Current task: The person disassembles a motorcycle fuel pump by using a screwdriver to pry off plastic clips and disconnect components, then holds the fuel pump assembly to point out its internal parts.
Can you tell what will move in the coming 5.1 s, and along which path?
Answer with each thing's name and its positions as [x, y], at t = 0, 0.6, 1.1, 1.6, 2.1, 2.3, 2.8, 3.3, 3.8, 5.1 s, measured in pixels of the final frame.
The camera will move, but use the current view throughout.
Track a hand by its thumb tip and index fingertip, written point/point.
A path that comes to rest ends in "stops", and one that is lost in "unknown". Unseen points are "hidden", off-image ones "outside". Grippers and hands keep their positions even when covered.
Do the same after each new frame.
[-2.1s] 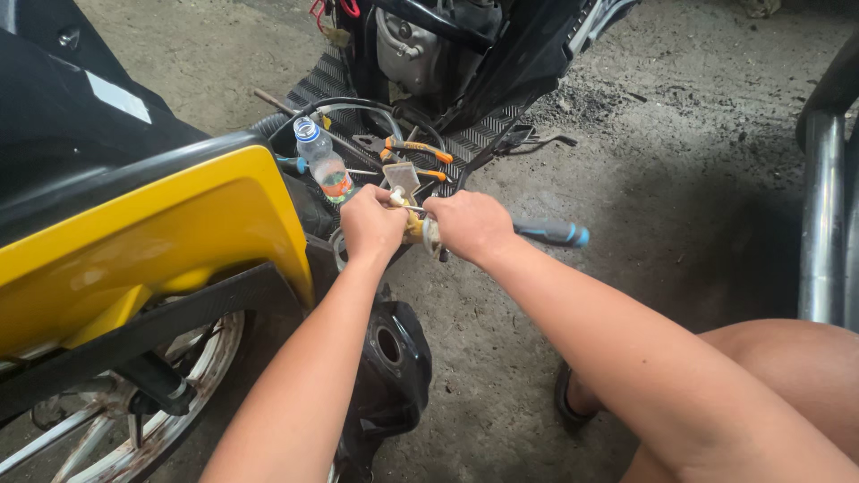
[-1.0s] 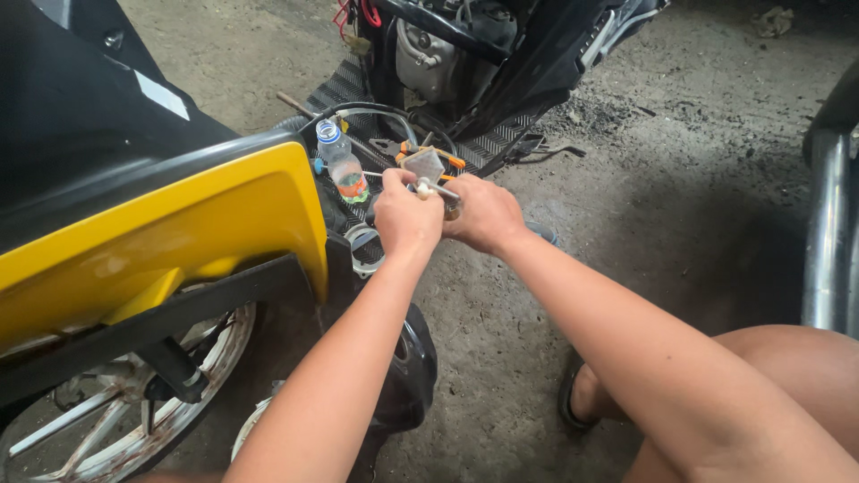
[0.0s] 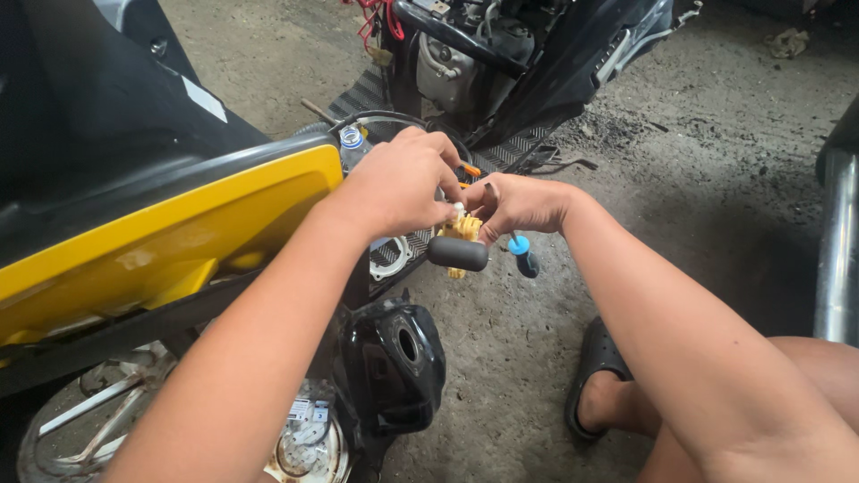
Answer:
yellow and white fuel pump assembly with black float: [464, 228] [462, 236] [450, 229] [441, 220] [438, 216] [439, 217] [439, 216] [439, 209] [435, 208] [436, 201]
flat screwdriver with blue and black handle: [509, 225] [513, 235] [517, 222] [528, 207] [534, 220] [553, 230] [536, 250] [523, 204] [534, 194] [534, 154]
left hand: [448, 216]/[452, 204] [448, 225]/[450, 213] [444, 216]/[442, 203] [428, 210]/[430, 203] [423, 201]/[428, 196] [427, 209]/[426, 202] [428, 205]/[425, 199] [426, 200]/[425, 195] [419, 195]/[428, 189] [421, 187]/[425, 182]
right hand: [478, 251]/[451, 227] [476, 256]/[449, 237] [470, 234]/[443, 212] [499, 137]/[479, 134] [497, 147]/[481, 155] [497, 172]/[490, 182] [493, 230]/[499, 236] [461, 184]/[498, 182] [473, 179]/[486, 193] [474, 190]/[461, 190]

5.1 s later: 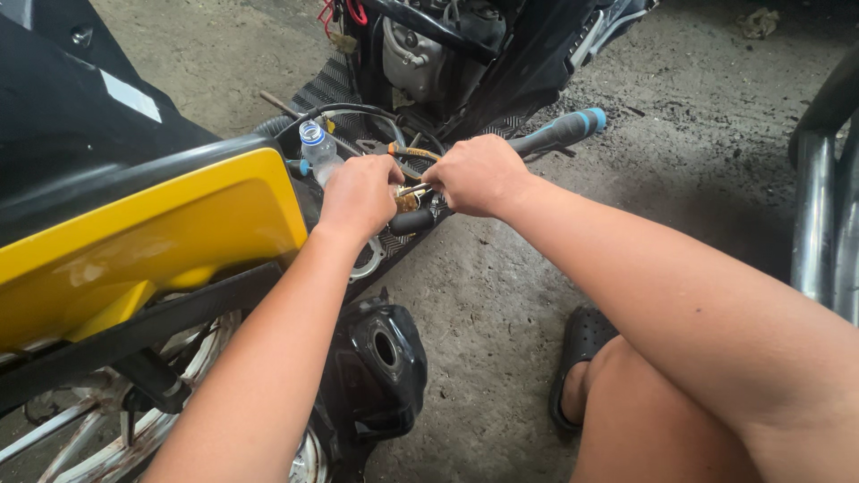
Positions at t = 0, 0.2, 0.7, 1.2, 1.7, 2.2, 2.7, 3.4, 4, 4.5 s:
flat screwdriver with blue and black handle: [505, 152] [505, 151] [507, 163] [503, 165] [504, 176] [505, 169] [503, 182] [504, 196] stops
right hand: [445, 189]/[432, 190] [451, 190]/[437, 192] [447, 191]/[436, 192] [448, 192]/[438, 195] [444, 197]/[434, 197] [446, 195]/[437, 198] [448, 198]/[425, 190] [453, 201]/[432, 192] [457, 199]/[434, 193] [461, 205]/[456, 203]

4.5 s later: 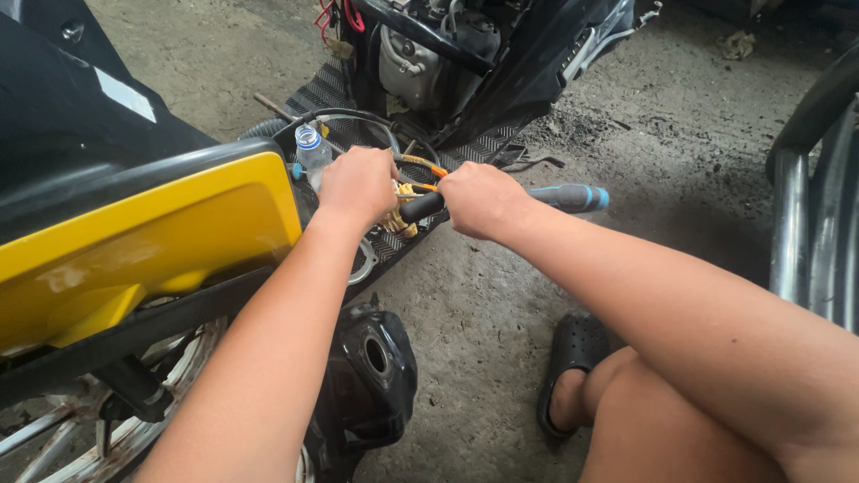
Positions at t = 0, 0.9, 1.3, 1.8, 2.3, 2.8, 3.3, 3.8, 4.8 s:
flat screwdriver with blue and black handle: [507, 197] [500, 197] [502, 193] [505, 196] [505, 198] [507, 198] [508, 192] [510, 178] [508, 174]
right hand: [462, 208]/[458, 206] [456, 204]/[449, 196] [466, 204]/[452, 198] [468, 204]/[451, 197] [462, 203]/[459, 203] [465, 205]/[465, 205] [465, 200]/[461, 196] [466, 193]/[465, 191] [462, 190]/[466, 187]

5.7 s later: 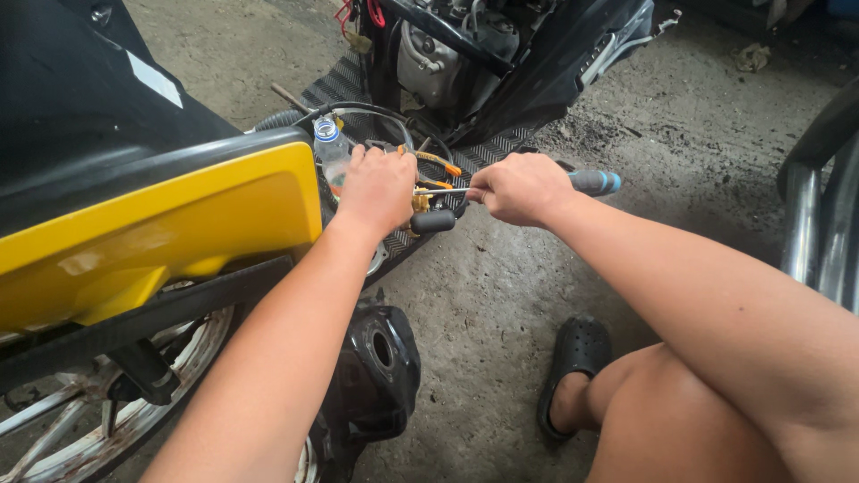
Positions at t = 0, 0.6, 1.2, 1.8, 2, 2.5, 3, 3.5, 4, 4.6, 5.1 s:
yellow and white fuel pump assembly with black float: [419, 203] [417, 203] [420, 212] [428, 229] [426, 229] [433, 225] [413, 256] [428, 259] [439, 270] [428, 251] [421, 248]
flat screwdriver with blue and black handle: [519, 186] [520, 174] [518, 186] [466, 216] [465, 221] [471, 217] [473, 243] [526, 175] [526, 202] [511, 197] [513, 195]
left hand: [402, 193]/[407, 177] [399, 189]/[407, 181] [402, 193]/[406, 186] [415, 216]/[421, 206] [414, 223]/[419, 205] [436, 284]/[398, 230] [430, 268]/[395, 214] [428, 282]/[427, 228] [424, 288]/[442, 235] [437, 259]/[398, 227] [435, 258]/[392, 213]
right hand: [470, 198]/[475, 195] [471, 190]/[480, 187] [478, 196]/[489, 190] [435, 242]/[437, 217] [433, 244]/[439, 219] [424, 231]/[446, 220] [414, 247]/[425, 235] [477, 214]/[476, 165] [477, 249]/[464, 218] [460, 234]/[453, 222] [460, 232]/[455, 214]

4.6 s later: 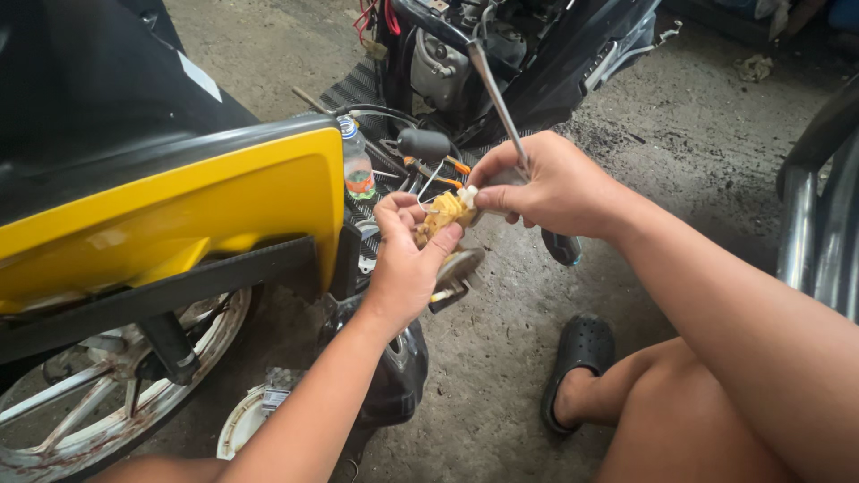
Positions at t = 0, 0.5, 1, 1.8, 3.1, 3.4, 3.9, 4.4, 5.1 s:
yellow and white fuel pump assembly with black float: [446, 219] [440, 214] [438, 222] [442, 223] [427, 222] [425, 220] [428, 213] [447, 221] [434, 209]
flat screwdriver with blue and black handle: [526, 166] [528, 164] [519, 168] [570, 204] [563, 194] [561, 199] [543, 193] [508, 184] [537, 189]
left hand: [454, 228]/[417, 199] [453, 224]/[413, 183] [465, 218]/[444, 201] [430, 200]/[422, 190] [404, 187]/[399, 185] [402, 187]/[399, 182] [406, 179]/[410, 170] [457, 210]/[447, 186] [428, 185]/[418, 169]
right hand: [477, 200]/[470, 191] [478, 198]/[473, 182] [472, 206]/[470, 191] [529, 218]/[519, 199] [515, 205]/[501, 191] [517, 208]/[497, 200] [501, 202]/[507, 192] [462, 206]/[466, 141] [512, 194]/[512, 177]

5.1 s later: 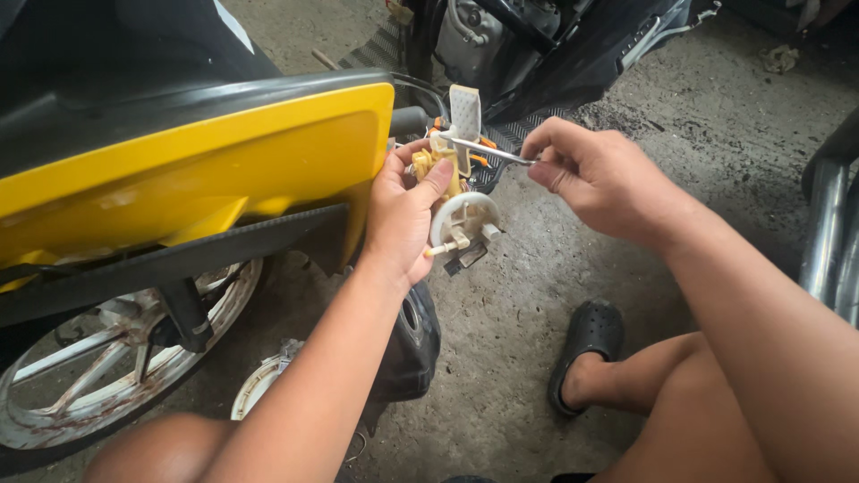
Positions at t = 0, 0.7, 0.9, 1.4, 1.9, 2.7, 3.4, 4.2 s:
yellow and white fuel pump assembly with black float: [448, 188] [441, 194] [438, 195] [441, 187] [480, 212] [479, 201] [491, 207] [497, 203]
flat screwdriver with blue and black handle: [557, 170] [584, 188] [579, 192] [598, 181] [638, 174] [616, 157] [587, 191] [582, 183]
left hand: [444, 161]/[433, 145] [442, 169]/[430, 151] [441, 177]/[431, 156] [464, 188]/[433, 167] [482, 222]/[478, 197] [503, 207]/[483, 181] [500, 207]/[491, 188] [508, 216]/[506, 180]
right hand: [532, 175]/[531, 157] [533, 187]/[525, 175] [529, 193]/[523, 183] [569, 190]/[567, 186] [608, 190]/[602, 184] [565, 173]/[572, 155] [531, 211]/[520, 182] [526, 210]/[520, 184]

